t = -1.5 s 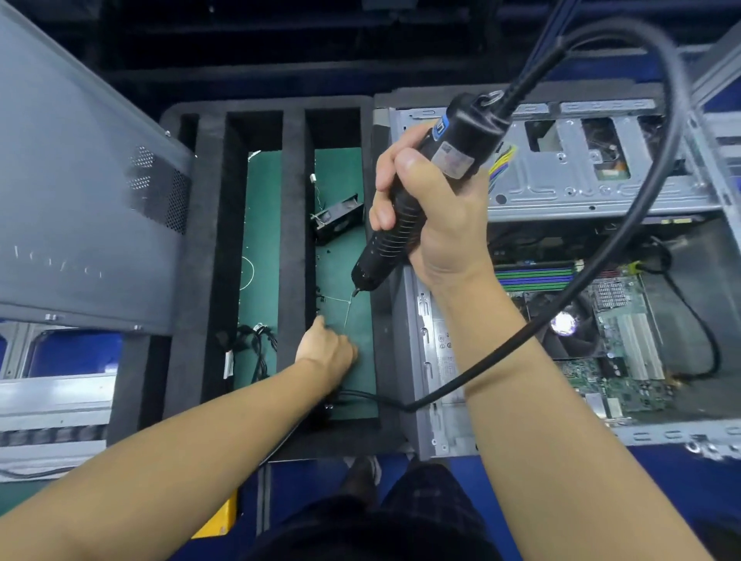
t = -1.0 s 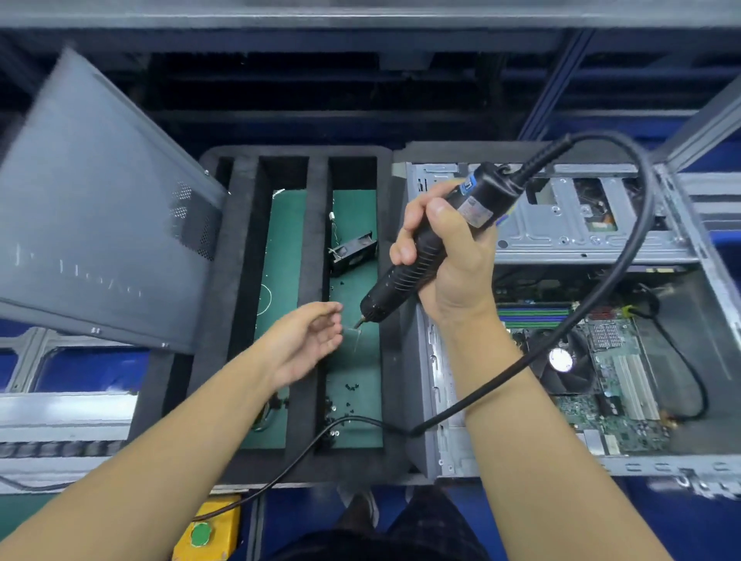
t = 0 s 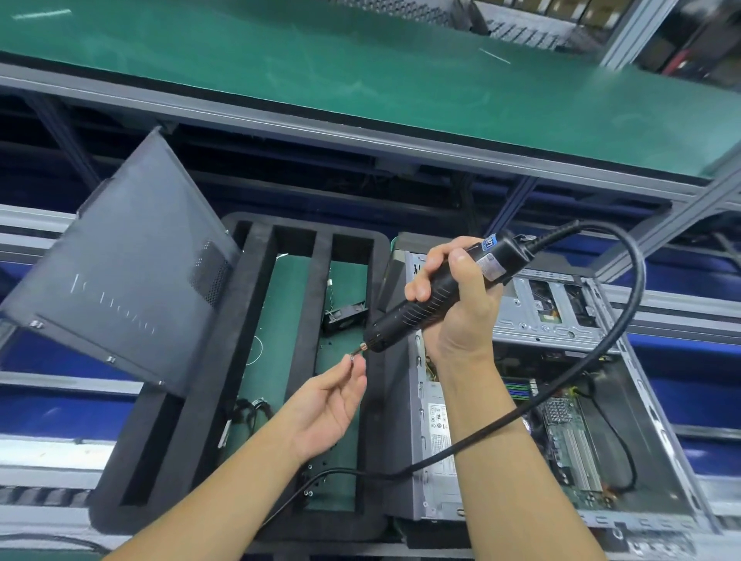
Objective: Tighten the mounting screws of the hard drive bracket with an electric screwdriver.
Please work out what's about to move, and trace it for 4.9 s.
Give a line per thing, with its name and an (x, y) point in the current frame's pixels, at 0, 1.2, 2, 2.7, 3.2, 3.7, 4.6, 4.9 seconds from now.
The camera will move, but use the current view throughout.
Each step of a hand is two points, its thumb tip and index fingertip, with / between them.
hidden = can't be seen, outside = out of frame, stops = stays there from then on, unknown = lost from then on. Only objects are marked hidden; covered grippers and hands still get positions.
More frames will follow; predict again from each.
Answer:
black corded electric screwdriver: (445, 294) (485, 285) outside (740, 276) (738, 277) (727, 278) (722, 277) (721, 277)
small metal screw: (352, 356) (382, 342) (673, 345) hidden hidden hidden hidden hidden
left hand: (353, 361)/(363, 359) (377, 349)/(387, 341) (617, 333)/(603, 323) (569, 342)/(564, 350) stops
right hand: (446, 250)/(447, 252) (486, 240)/(487, 241) outside (717, 245)/(730, 251) (711, 246)/(727, 251) (696, 251)/(712, 256) (689, 251)/(703, 252) (691, 250)/(701, 254)

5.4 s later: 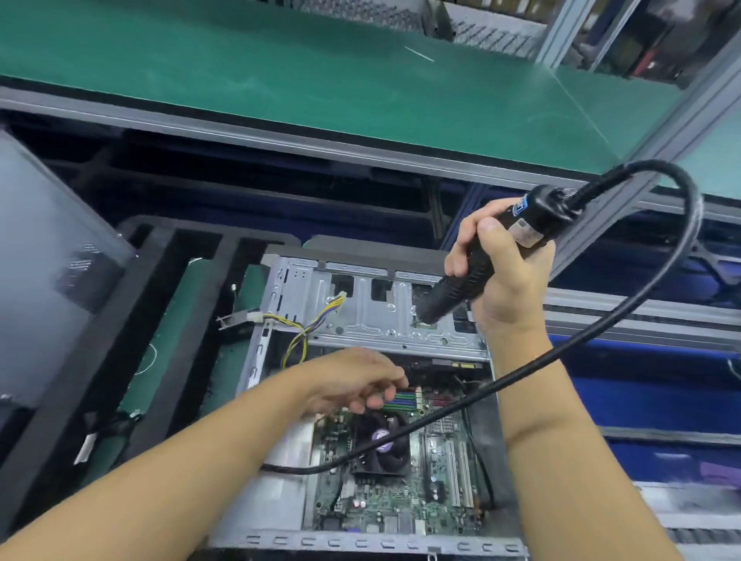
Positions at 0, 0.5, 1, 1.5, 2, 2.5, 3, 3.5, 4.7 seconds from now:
black corded electric screwdriver: (493, 256) (255, 262) (206, 317) (224, 336) (213, 295) (170, 293) (173, 298) (160, 298) (483, 304)
small metal screw: hidden hidden hidden hidden (187, 391) (168, 369) (169, 374) (170, 375) (377, 352)
left hand: (401, 373)/(403, 388) (196, 352)/(201, 359) (194, 435)/(205, 437) (198, 452)/(210, 452) (185, 390)/(186, 387) (168, 378)/(168, 367) (171, 381)/(164, 370) (170, 381)/(170, 372) (373, 360)/(384, 343)
right hand: (474, 218)/(475, 223) (240, 223)/(227, 229) (199, 281)/(188, 286) (220, 300)/(216, 306) (208, 250)/(208, 254) (156, 244)/(166, 247) (163, 246)/(170, 251) (149, 250)/(152, 251) (489, 238)/(488, 247)

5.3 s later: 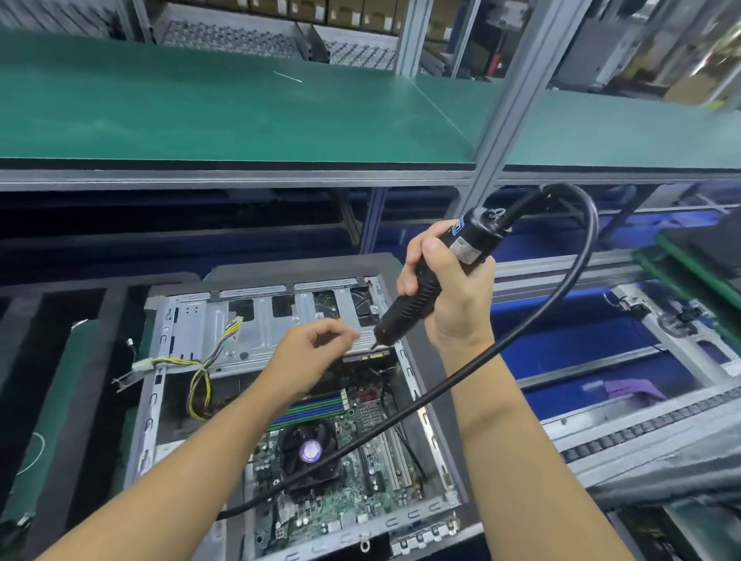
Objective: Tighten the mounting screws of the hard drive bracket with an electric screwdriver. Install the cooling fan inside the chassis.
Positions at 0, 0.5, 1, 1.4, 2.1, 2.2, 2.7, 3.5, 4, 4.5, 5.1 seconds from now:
black corded electric screwdriver: (439, 278) (409, 237) (352, 227) (354, 231) (324, 235) (323, 235) (321, 235) (232, 276) outside hidden outside
small metal screw: (370, 350) (356, 305) (312, 298) (314, 300) (311, 305) (310, 305) (308, 303) hidden hidden hidden hidden
left hand: (351, 337)/(361, 337) (338, 346)/(340, 360) (336, 352)/(340, 354) (336, 350)/(341, 353) (337, 349)/(340, 348) (337, 349)/(340, 349) (338, 350)/(341, 349) (220, 306)/(274, 336) outside outside outside
right hand: (419, 239)/(422, 247) (392, 209)/(394, 215) (340, 205)/(341, 210) (341, 209)/(343, 213) (302, 225)/(308, 241) (300, 226)/(305, 241) (299, 222)/(301, 230) (214, 258)/(210, 254) outside outside outside

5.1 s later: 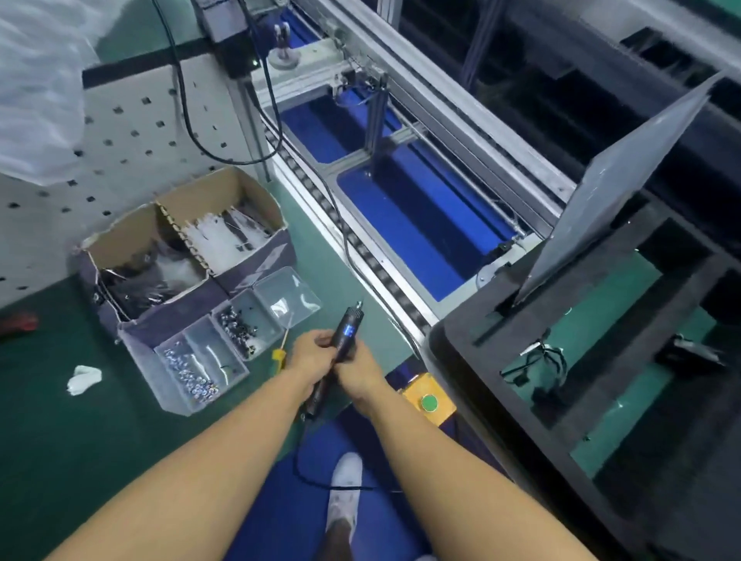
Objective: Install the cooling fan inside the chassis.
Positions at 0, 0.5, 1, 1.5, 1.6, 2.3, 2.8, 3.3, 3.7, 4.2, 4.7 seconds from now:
black corded electric screwdriver: (332, 361) (328, 383) (328, 383) hidden hidden hidden hidden hidden hidden hidden hidden
black square cooling fan: (692, 356) (692, 356) (692, 356) (692, 356) (692, 356) (686, 356) outside outside outside outside outside
left hand: (337, 358)/(343, 341) (375, 313)/(388, 301) (689, 354)/(731, 364) (717, 382)/(711, 348) (708, 372)/(705, 335) (675, 351)/(679, 338) outside outside outside outside outside
right hand: (332, 368)/(325, 348) (378, 356)/(373, 340) (687, 430)/(701, 418) outside outside outside outside outside outside outside outside

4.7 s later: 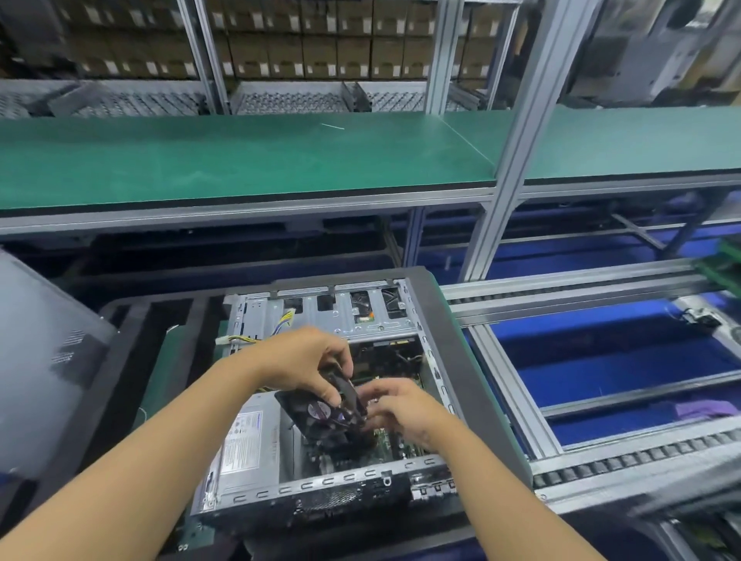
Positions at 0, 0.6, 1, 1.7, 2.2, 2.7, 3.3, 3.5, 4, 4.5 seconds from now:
black square cooling fan: (321, 408) (312, 410) (314, 417) (347, 441) (342, 460) (336, 448) (323, 389) (329, 378) (342, 373) (342, 398)
left hand: (341, 405)/(349, 374) (326, 393)/(328, 374) (335, 402)/(332, 382) (379, 451)/(364, 445) (342, 449)/(347, 448) (333, 415)/(346, 420) (307, 373)/(319, 369) (312, 367)/(323, 357) (312, 349)/(304, 349) (315, 402)/(318, 369)
right hand: (378, 414)/(350, 402) (379, 417)/(383, 424) (377, 413)/(382, 421) (377, 456)/(386, 463) (380, 458)/(378, 463) (372, 440)/(368, 456) (375, 382)/(371, 365) (351, 381)/(348, 365) (372, 372)/(363, 367) (362, 409)/(351, 390)

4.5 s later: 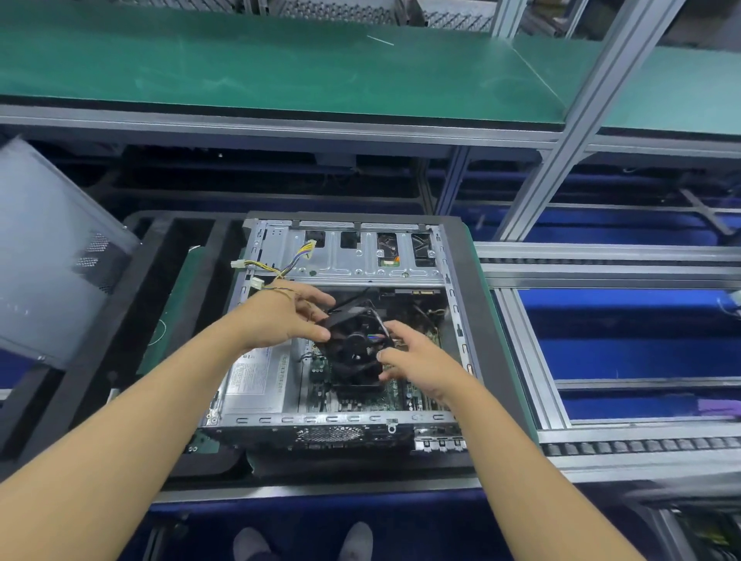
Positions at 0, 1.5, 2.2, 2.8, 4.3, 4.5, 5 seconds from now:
black square cooling fan: (355, 340) (358, 358) (349, 400) (334, 408) hidden hidden hidden
left hand: (328, 339)/(334, 307) (339, 381)/(327, 357) (323, 415)/(313, 391) (303, 404)/(331, 395) (316, 427)/(311, 402) stops
right hand: (375, 354)/(366, 333) (379, 376)/(375, 366) (372, 391)/(367, 382) (358, 409)/(367, 418) (360, 425)/(357, 399) (362, 426)/(360, 396) (364, 425)/(368, 400)

